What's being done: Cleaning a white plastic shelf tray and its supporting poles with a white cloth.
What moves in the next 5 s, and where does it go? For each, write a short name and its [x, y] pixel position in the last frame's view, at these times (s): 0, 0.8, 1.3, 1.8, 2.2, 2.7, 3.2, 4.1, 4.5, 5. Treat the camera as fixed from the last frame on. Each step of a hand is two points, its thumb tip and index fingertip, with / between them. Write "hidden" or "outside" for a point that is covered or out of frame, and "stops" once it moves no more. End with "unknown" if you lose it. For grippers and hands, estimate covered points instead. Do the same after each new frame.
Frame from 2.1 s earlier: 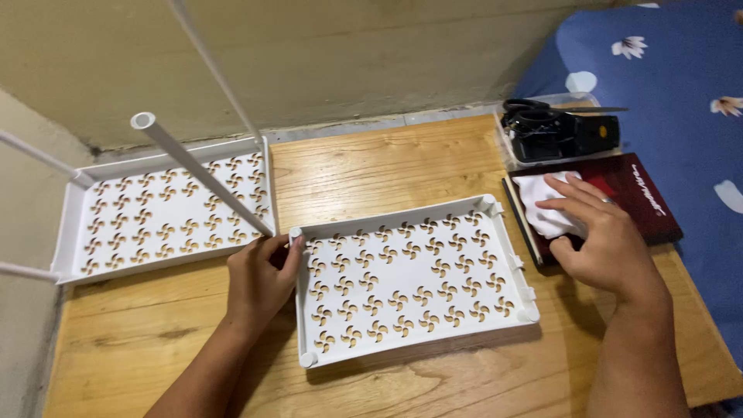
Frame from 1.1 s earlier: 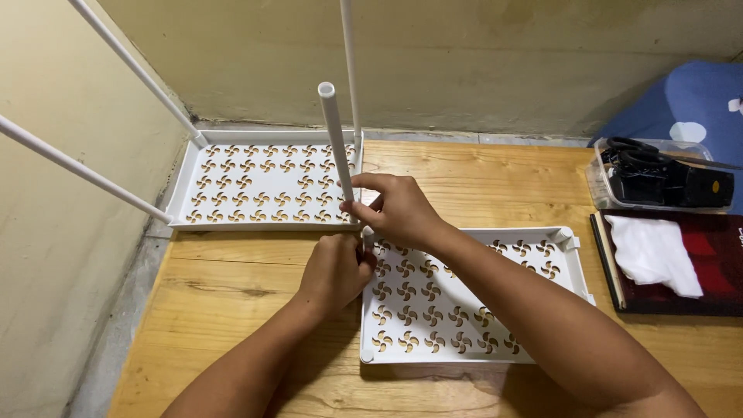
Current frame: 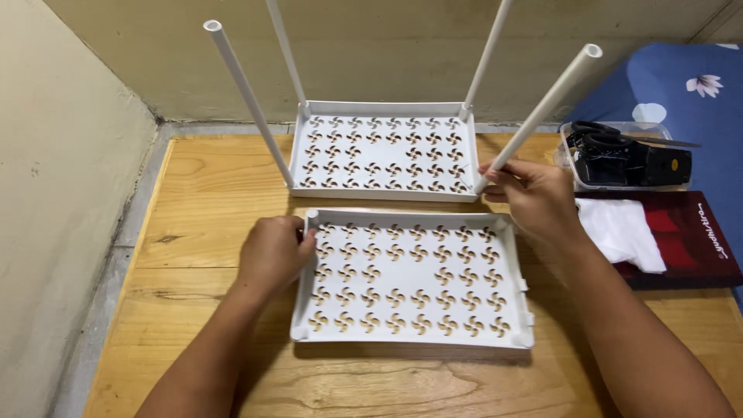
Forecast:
white perforated tray with hooks: [411, 280] [283, 266] [260, 261] [207, 242] [225, 208] [230, 198] stops
white perforated shelf tray: [385, 152] [414, 162] [424, 162] [437, 166] [438, 187] [439, 202] [436, 205] [441, 219] stops
white plastic pole: [535, 121] [580, 138] [594, 136] [613, 148] [631, 170] [646, 203] [657, 205] [685, 232] stops
white plastic pole: [253, 107] [253, 107] [253, 107] [253, 107] [253, 107] [253, 107] [253, 107] [297, 235] [304, 235] [304, 235]
left hand: [314, 233]/[305, 238] [191, 222]/[174, 219] [323, 288]/[293, 231] [275, 263]/[243, 216] [286, 227]/[259, 191] [292, 216]/[265, 182] [303, 242]/[316, 207] [346, 270]/[346, 259] [349, 289]/[339, 236] [340, 280]/[332, 223]
right hand: [490, 172]/[481, 167] [528, 184]/[519, 176] [538, 184]/[530, 179] [556, 188]/[546, 183] [567, 210]/[558, 201] [571, 241]/[563, 225] [566, 248]/[558, 233] [568, 258]/[552, 238] [521, 239]/[510, 222] [518, 245]/[520, 235]

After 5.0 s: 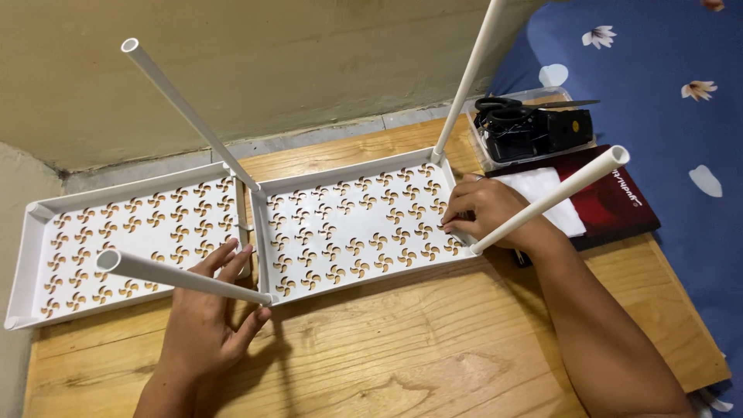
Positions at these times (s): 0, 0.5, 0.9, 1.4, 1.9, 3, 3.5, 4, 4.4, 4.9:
tiny thin pin: hidden hidden hidden [458, 236] [454, 234] [467, 180] [494, 146] hidden hidden hidden
left hand: [270, 309]/[250, 251] [274, 309]/[265, 262] [275, 312]/[268, 265] [274, 310]/[266, 264] [275, 312]/[269, 266] [274, 313]/[268, 264] [276, 312]/[269, 266] [274, 314]/[264, 265] [275, 308]/[260, 279] [350, 325]/[345, 298]
right hand: [447, 232]/[447, 222] [458, 237]/[445, 224] [460, 235]/[456, 228] [458, 233]/[453, 226] [455, 230]/[448, 222] [471, 183]/[474, 179] [499, 150]/[501, 143] [507, 162]/[501, 149] [494, 252]/[478, 230] [468, 264]/[476, 248]

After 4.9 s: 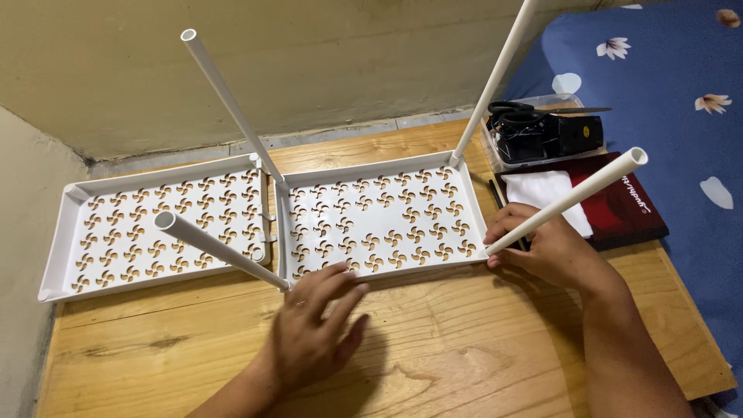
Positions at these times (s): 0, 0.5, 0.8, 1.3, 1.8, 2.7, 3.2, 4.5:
white plastic pole: [562, 204] [568, 199] [576, 200] [626, 129] [458, 212] [159, 316] [164, 231] [158, 241]
white plastic pole: [226, 253] [226, 253] [226, 253] [226, 253] [226, 253] [226, 253] [226, 253] [246, 256]
left hand: [363, 312]/[359, 285] [472, 282]/[463, 243] [452, 269]/[459, 251] [449, 268]/[459, 249] [450, 275]/[447, 228] [148, 316]/[179, 303] [132, 244]/[144, 224] [278, 298]/[294, 273]
right hand: [480, 260]/[489, 246] [489, 257]/[492, 244] [490, 257]/[488, 246] [514, 241]/[509, 232] [443, 307]/[443, 301] [436, 298]/[429, 271] [442, 295]/[435, 275] [415, 296]/[410, 271]

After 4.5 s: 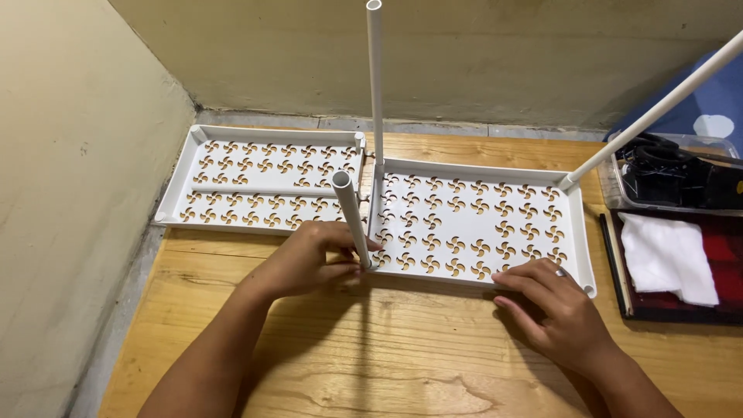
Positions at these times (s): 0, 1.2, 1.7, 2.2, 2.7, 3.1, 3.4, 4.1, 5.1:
white plastic pole: [354, 223] [305, 170] [311, 210] [268, 201] [275, 209] stops
left hand: [361, 270]/[381, 250] [367, 244]/[347, 251] [247, 184]/[244, 170] [202, 193]/[194, 177] [220, 208]/[215, 187] [218, 196]/[215, 180] [303, 182]/[302, 159] [388, 157]/[387, 134] [397, 163]/[373, 148]

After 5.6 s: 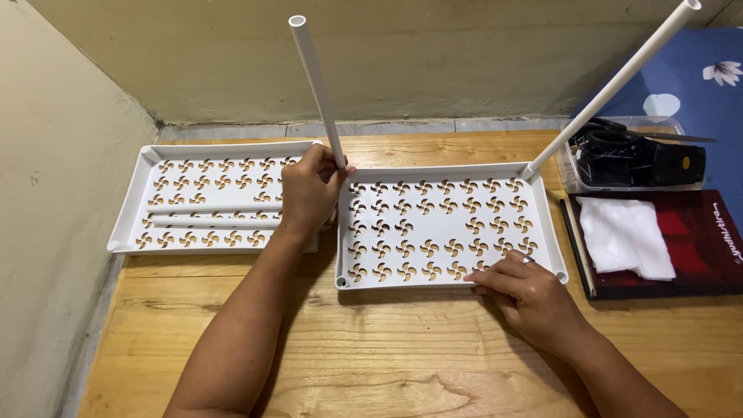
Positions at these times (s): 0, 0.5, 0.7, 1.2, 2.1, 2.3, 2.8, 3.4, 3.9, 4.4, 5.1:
white plastic pole: [320, 98] [329, 93] [333, 96] [314, 79] [223, 160] [231, 177] [238, 185] [241, 192] stops
left hand: [353, 168]/[341, 165] [359, 164]/[337, 161] [363, 176]/[356, 156] [361, 165]/[339, 165] [156, 177]/[166, 159] [166, 181]/[167, 171] [165, 191]/[184, 171] [296, 153]/[305, 134] [514, 181]/[513, 147] [540, 165]/[546, 153] [556, 160]/[537, 156]

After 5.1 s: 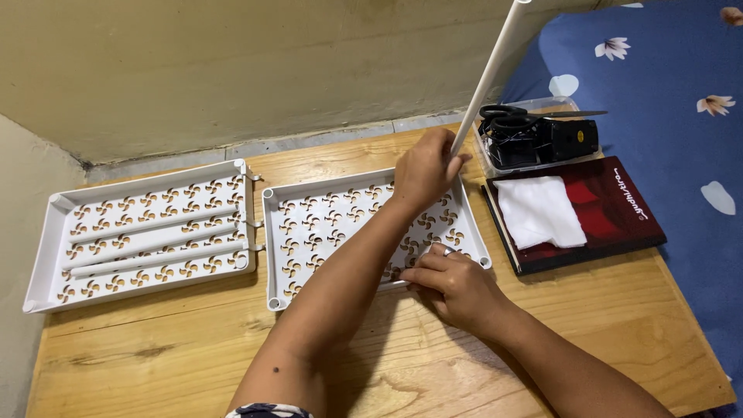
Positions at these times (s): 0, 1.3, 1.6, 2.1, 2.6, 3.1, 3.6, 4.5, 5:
white plastic pole: [486, 80] [491, 75] [475, 78] [497, 157] [199, 192] [131, 196] [173, 199] [141, 212] [141, 212]
left hand: [465, 152]/[449, 149] [455, 144]/[448, 137] [467, 143]/[457, 152] [417, 189]/[394, 181] [149, 200]/[153, 189] [57, 220]/[62, 209] [115, 213]/[113, 204] [221, 201]/[208, 163] [297, 284]/[273, 235]
right hand: [411, 291]/[404, 277] [411, 291]/[405, 279] [411, 293]/[406, 279] [409, 294]/[399, 281] [414, 297]/[402, 279] [412, 299]/[400, 279] [414, 299]/[401, 278] [469, 224]/[472, 210] [492, 228]/[526, 195]

